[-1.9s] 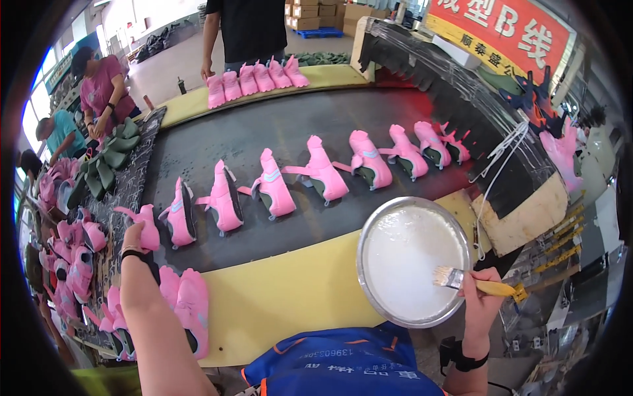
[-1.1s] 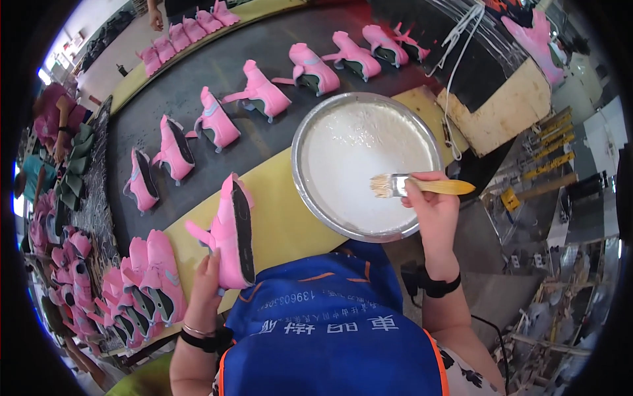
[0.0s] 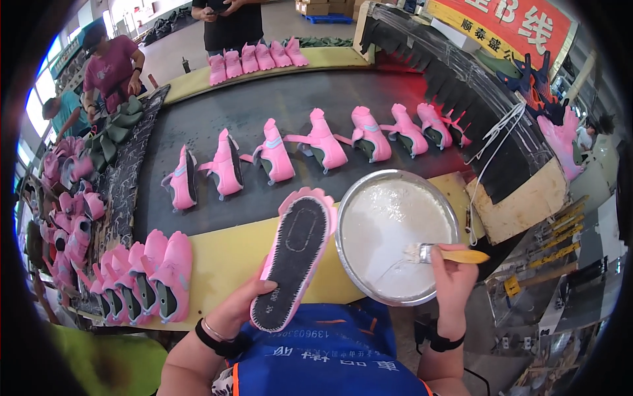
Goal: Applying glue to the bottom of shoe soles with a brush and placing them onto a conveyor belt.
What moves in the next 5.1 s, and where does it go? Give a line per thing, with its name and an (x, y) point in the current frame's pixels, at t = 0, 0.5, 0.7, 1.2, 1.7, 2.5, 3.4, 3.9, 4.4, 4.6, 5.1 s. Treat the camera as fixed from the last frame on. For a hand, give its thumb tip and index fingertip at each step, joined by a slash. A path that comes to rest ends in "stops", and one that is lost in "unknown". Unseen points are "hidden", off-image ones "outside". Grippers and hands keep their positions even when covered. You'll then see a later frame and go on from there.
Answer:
yellow-handled glue brush: (445, 254) (451, 249) (447, 252) (415, 277) (426, 264) (427, 263) (419, 271) (425, 270) (408, 279) (420, 279) (440, 231)
pink shoe with black sole: (294, 257) (337, 282) (353, 284) (365, 292) (368, 297) (365, 294) (354, 268) (359, 265) (361, 267) (360, 265) (367, 278)
left hand: (275, 285)/(285, 259) (302, 305)/(323, 269) (314, 301)/(333, 274) (325, 305)/(342, 282) (325, 307)/(343, 288) (321, 310)/(339, 277) (327, 290)/(326, 246) (329, 296)/(326, 243) (333, 296)/(328, 245) (332, 294)/(327, 242) (334, 307)/(336, 255)
right hand: (433, 253)/(439, 249) (435, 247)/(442, 241) (428, 250)/(436, 244) (409, 283)/(411, 269) (409, 267)/(418, 260) (415, 256)/(423, 259) (408, 260)/(414, 268) (410, 258)/(415, 264) (395, 268)/(404, 275) (402, 269)/(413, 279) (424, 222)/(431, 233)

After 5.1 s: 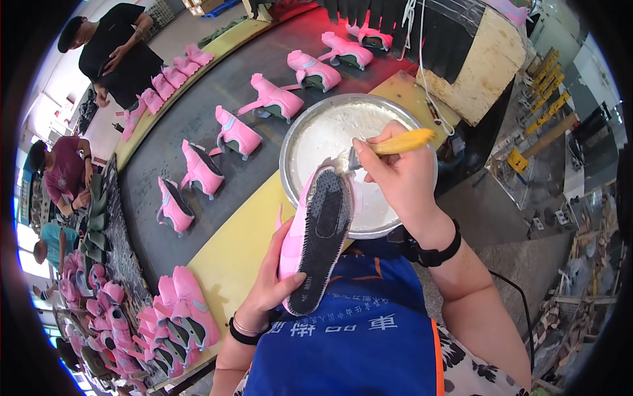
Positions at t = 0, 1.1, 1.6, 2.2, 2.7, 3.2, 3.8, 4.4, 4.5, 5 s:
yellow-handled glue brush: (381, 149) (377, 166) (369, 189) (444, 161) (467, 169) (432, 164) (410, 181) (377, 191) (386, 182) (397, 202)
pink shoe with black sole: (316, 238) (317, 237) (301, 230) (156, 231) (160, 217) stops
pink shoe with black sole: (195, 306) (195, 306) (195, 306) (195, 306) (195, 306) (188, 305) (258, 279) (251, 263) (249, 262) (318, 253)
left hand: (307, 276)/(295, 219) (309, 274)/(298, 217) (296, 264)/(286, 215) (155, 224)/(159, 221) (171, 221)/(152, 226) (210, 291)/(190, 294) (263, 290)/(249, 255) (258, 291)/(229, 260) (253, 290)/(241, 260) (295, 273)/(311, 239)
right hand: (354, 148)/(372, 156) (358, 162)/(372, 171) (357, 184)/(367, 186) (440, 155)/(449, 157) (456, 158)/(463, 161) (430, 156)/(436, 158) (395, 180)/(400, 177) (365, 199)/(369, 192) (372, 185)/(375, 181) (380, 196)/(383, 184)

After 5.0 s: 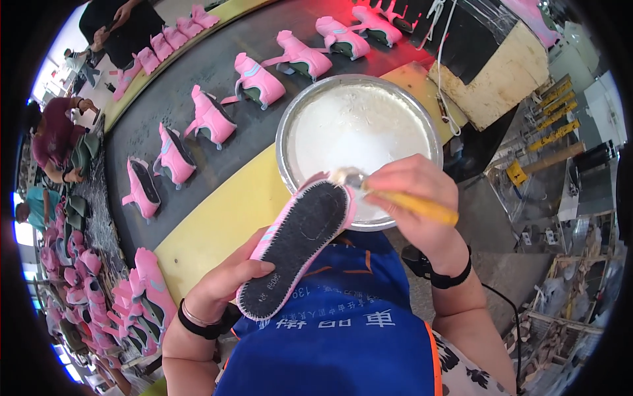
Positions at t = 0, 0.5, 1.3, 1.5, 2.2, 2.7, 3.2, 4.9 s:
yellow-handled glue brush: (394, 196) (388, 175) (383, 182) (397, 176) (389, 173) (377, 195) (375, 189) (357, 179)
pink shoe with black sole: (296, 247) (320, 238) (311, 248) (305, 241) (302, 222) (295, 211) (297, 214) (287, 240)
left hand: (269, 265)/(292, 227) (284, 262)/(311, 227) (272, 268)/(301, 231) (269, 272)/(289, 224) (286, 264)/(270, 201) (284, 250)/(269, 194) (287, 258)/(273, 197) (277, 277)/(268, 210)
right hand: (375, 187)/(381, 174) (373, 189)/(376, 175) (361, 190)/(369, 182) (372, 173)/(382, 170) (370, 162)/(383, 170) (358, 184)/(370, 191) (349, 177)/(364, 184) (333, 173)/(352, 187)

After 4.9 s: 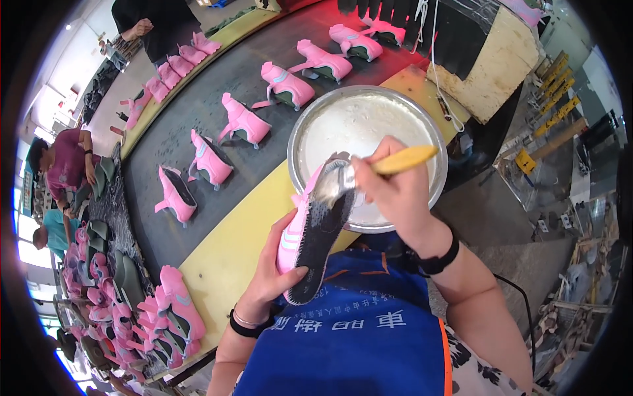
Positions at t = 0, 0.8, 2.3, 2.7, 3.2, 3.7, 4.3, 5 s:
yellow-handled glue brush: (374, 169) (318, 199) (411, 163) (400, 159) (397, 152) (405, 159) (411, 164) (400, 166)
pink shoe with black sole: (316, 230) (296, 229) (162, 212) (162, 211) (167, 200) stops
pink shoe with black sole: (136, 108) (136, 108) (136, 108) (136, 108) (150, 246) (142, 243) (152, 231) (207, 245)
left hand: (308, 269)/(295, 212) (288, 263)/(273, 219) (162, 225)/(166, 229) (172, 219)/(157, 231) (151, 237)/(140, 250) (142, 241)/(142, 258) (157, 228)/(146, 240) (191, 264)/(204, 253)
right hand: (353, 166)/(370, 177) (295, 203)/(312, 200) (406, 150)/(415, 156) (396, 148)/(405, 154) (393, 142)/(402, 149) (400, 150)/(409, 157) (409, 158)/(418, 165) (388, 167)/(393, 162)

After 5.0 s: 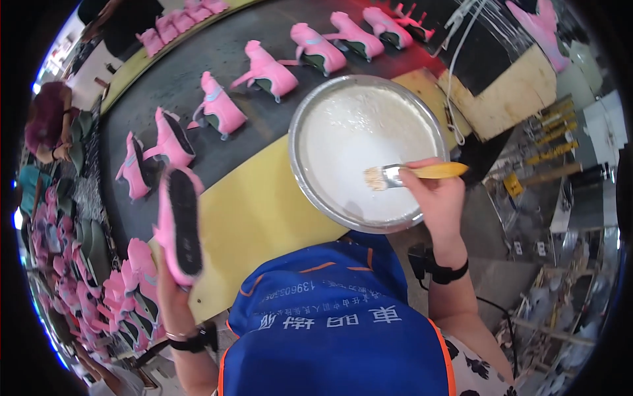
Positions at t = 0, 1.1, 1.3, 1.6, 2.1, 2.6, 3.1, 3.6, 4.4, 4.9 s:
yellow-handled glue brush: (415, 174) (412, 183) (403, 191) (417, 183) (434, 200) (437, 187) (429, 184) (429, 181) (444, 168) (420, 197)
pink shoe with black sole: (180, 224) (229, 224) (258, 229) (293, 228) (354, 235) (367, 228) (362, 234) (347, 221) (348, 214) (343, 201)
left hand: (160, 243)/(175, 232) (216, 261)/(227, 229) (230, 269)/(251, 235) (256, 274)/(267, 221) (317, 250)/(330, 218) (332, 244)/(337, 216) (321, 261)/(329, 216) (314, 270)/(306, 203) (313, 261)/(302, 187) (319, 248)/(299, 182)
right hand: (403, 173)/(408, 167) (397, 183)/(404, 179) (393, 194)/(403, 186) (404, 183)/(407, 179) (416, 199)/(428, 185) (417, 190)/(428, 179) (414, 178)/(424, 174) (415, 170)/(424, 177) (431, 152)/(439, 161) (404, 182)/(414, 191)

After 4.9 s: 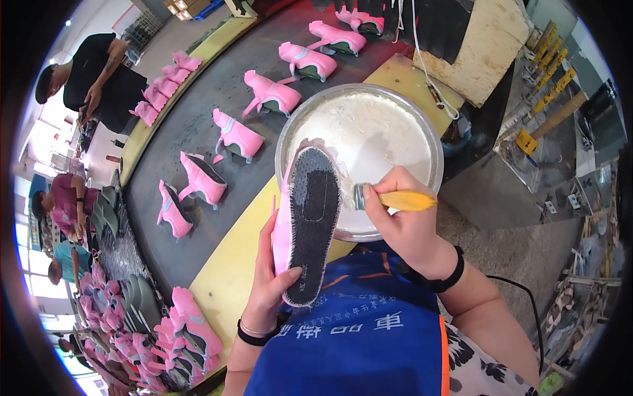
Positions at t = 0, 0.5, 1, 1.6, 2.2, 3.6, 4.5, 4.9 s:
yellow-handled glue brush: (388, 199) (371, 211) (376, 170) (396, 147) (374, 231) (397, 197) (432, 176) (420, 178)
pink shoe with black sole: (309, 225) (307, 223) (317, 230) (322, 244) (309, 239) (236, 262) (154, 237) (162, 235)
left hand: (301, 270)/(285, 212) (302, 267)/(284, 212) (304, 277)/(287, 214) (301, 287)/(300, 225) (300, 283)/(287, 223) (265, 298)/(238, 297) (156, 236)/(161, 241) (163, 237)/(163, 244)
right hand: (367, 189)/(380, 195) (350, 204)/(364, 208) (358, 168)/(373, 174) (372, 140)/(392, 151) (338, 223)/(362, 226) (384, 189)/(397, 191) (424, 166)/(435, 176) (411, 165)/(423, 177)

